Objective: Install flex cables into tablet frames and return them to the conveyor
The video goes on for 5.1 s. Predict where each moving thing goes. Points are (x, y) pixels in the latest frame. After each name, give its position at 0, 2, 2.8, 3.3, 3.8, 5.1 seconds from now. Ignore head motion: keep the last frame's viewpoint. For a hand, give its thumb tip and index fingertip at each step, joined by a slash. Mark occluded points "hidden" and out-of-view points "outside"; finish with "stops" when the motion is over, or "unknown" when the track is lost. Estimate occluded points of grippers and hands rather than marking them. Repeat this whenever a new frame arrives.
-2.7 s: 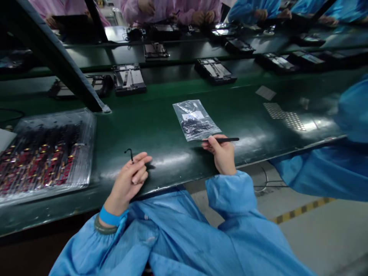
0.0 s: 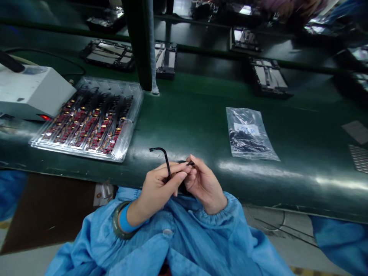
black tweezers: (190, 164) (306, 158) (311, 151) (219, 143) (235, 138) (264, 144)
thin black flex cable: (166, 157) hidden (145, 143) (147, 142) (168, 146) hidden
black tablet frame with silver panel: (270, 77) (255, 61) (200, 183) stops
left hand: (183, 174)/(192, 166) (232, 60)/(227, 67) (163, 149)/(154, 152) (156, 146)/(164, 148) (171, 153)/(183, 161) (122, 97)/(125, 97)
right hand: (188, 155)/(189, 160) (309, 156)/(306, 157) (307, 145)/(301, 150) (206, 141)/(208, 144) (226, 133)/(216, 141) (256, 139)/(247, 142)

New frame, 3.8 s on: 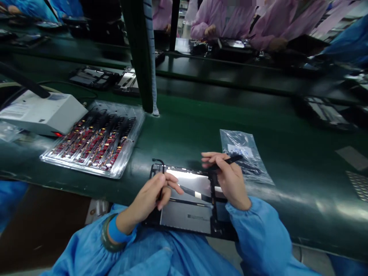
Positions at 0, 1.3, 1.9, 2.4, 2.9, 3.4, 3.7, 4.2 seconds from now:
black tweezers: (224, 162) (249, 170) (257, 187) (192, 189) hidden hidden hidden hidden
left hand: (165, 173)/(176, 182) (127, 121)/(129, 121) (138, 129)/(138, 114) (181, 180)/(180, 178) (180, 179)/(191, 176) stops
right hand: (216, 156)/(208, 163) (240, 165)/(236, 166) (236, 176)/(236, 171) (200, 181)/(194, 173) (207, 185)/(196, 178) (212, 189)/(204, 181) (211, 188)/(204, 180) (218, 190)/(209, 181)

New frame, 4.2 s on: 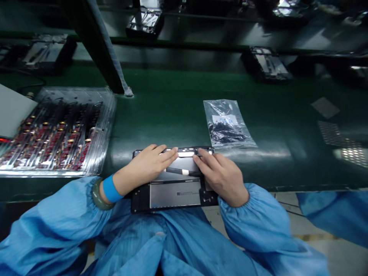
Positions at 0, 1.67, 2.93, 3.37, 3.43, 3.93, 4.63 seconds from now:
black tweezers: hidden (227, 184) (214, 182) (227, 172) (230, 170) (209, 157) (183, 141)
black tablet frame with silver panel: (174, 179) hidden hidden (178, 175) (168, 172) (183, 63) (143, 60)
flat black pad: hidden (187, 183) (186, 182) (234, 183) (218, 179) (185, 74) hidden
right hand: (203, 164)/(195, 157) (208, 189)/(200, 167) (200, 181)/(205, 178) (235, 160)/(209, 171) (223, 162)/(208, 172) (207, 60)/(208, 71) (164, 142)/(162, 142)

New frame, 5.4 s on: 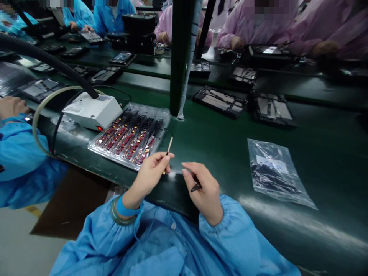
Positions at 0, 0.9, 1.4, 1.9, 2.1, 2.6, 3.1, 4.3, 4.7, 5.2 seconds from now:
black tweezers: (196, 184) (223, 191) (235, 195) (242, 190) (242, 189) (310, 216) (333, 230) (307, 205) (325, 213) (327, 215)
flex cable with gold connector: (169, 147) (166, 177) (147, 161) (151, 148) (152, 144) (155, 132) hidden (189, 153) stops
thin black flex cable: hidden (152, 169) (162, 175) (163, 156) (145, 133) hidden hidden (197, 147) (195, 148) (194, 151)
left hand: (171, 156)/(173, 156) (179, 176)/(180, 180) (148, 180)/(159, 174) (150, 159)/(157, 146) (142, 138)/(141, 124) (152, 132)/(150, 122) unknown

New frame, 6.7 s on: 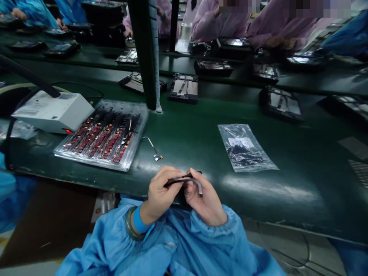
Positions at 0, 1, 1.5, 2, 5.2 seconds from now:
black tweezers: (193, 176) (197, 177) (256, 178) (300, 171) hidden
thin black flex cable: (185, 179) (178, 172) (161, 150) (212, 115) hidden
left hand: (179, 179)/(185, 176) (172, 173)/(178, 176) (157, 155)/(155, 149) (215, 117)/(220, 127) unknown
right hand: (188, 168)/(191, 172) (196, 171)/(196, 174) (260, 173)/(256, 177) (301, 172)/(306, 168) unknown

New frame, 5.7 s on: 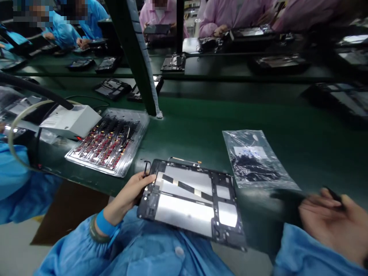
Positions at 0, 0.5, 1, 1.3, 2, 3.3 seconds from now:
black tweezers: hidden (222, 163) (212, 164) (226, 163) (170, 211) (245, 187)
thin black flex cable: (146, 166) (143, 156) (131, 159) (147, 164) (170, 180) (218, 193)
black tablet frame with silver panel: (190, 202) (183, 191) stops
left hand: (158, 176)/(158, 177) (151, 162)/(153, 158) (138, 165)/(150, 164) (150, 174)/(166, 182) (166, 182)/(168, 183) (136, 117)/(138, 120)

